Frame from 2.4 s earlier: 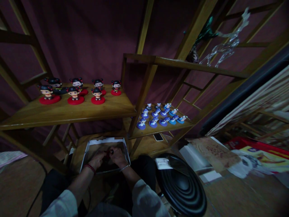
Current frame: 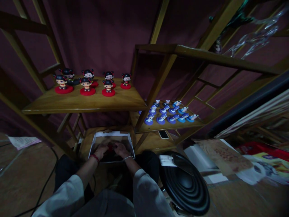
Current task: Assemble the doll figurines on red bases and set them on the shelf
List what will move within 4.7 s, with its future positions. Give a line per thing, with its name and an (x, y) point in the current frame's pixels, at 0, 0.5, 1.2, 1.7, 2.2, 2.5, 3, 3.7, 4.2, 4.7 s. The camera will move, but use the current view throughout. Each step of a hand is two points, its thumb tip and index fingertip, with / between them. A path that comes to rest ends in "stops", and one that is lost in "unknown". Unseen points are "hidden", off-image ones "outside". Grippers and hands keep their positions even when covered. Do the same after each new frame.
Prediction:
dark doll on dark base: (68, 77) (68, 77) (68, 77) (68, 77) (68, 77) (68, 74) (68, 72) (68, 71) stops
left hand: (109, 149)/(111, 148) (108, 148)/(110, 147) (96, 134)/(102, 131) (50, 105)/(62, 94) (56, 89)/(59, 80) (56, 90)/(60, 82) (60, 90)/(67, 91) stops
right hand: (114, 148)/(113, 148) (116, 148)/(114, 147) (102, 148)/(98, 146) (74, 78)/(69, 79) (67, 71)/(60, 63) (68, 75)/(60, 70) (74, 74)/(69, 72) (74, 73)/(67, 71) (81, 71)/(77, 65) unknown

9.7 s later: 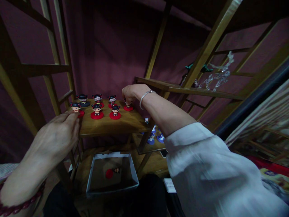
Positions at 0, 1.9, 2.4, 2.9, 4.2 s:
left hand: (80, 119)/(79, 115) (77, 122)/(77, 119) (79, 123)/(77, 120) stops
right hand: (123, 108)/(126, 102) (112, 95)/(110, 90) (83, 105)/(80, 102) (77, 111)/(73, 110) (96, 112)/(92, 105)

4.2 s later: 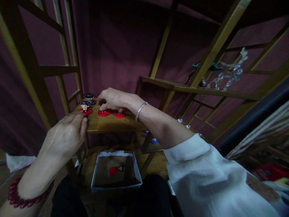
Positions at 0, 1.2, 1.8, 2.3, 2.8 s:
left hand: (87, 120)/(86, 119) (87, 119)/(86, 117) (87, 120)/(86, 117) (87, 120)/(86, 117) (92, 124)/(93, 115)
right hand: (102, 110)/(98, 104) (118, 113)/(116, 106) (120, 110)/(118, 106) (121, 112)/(118, 106) (134, 104)/(127, 98)

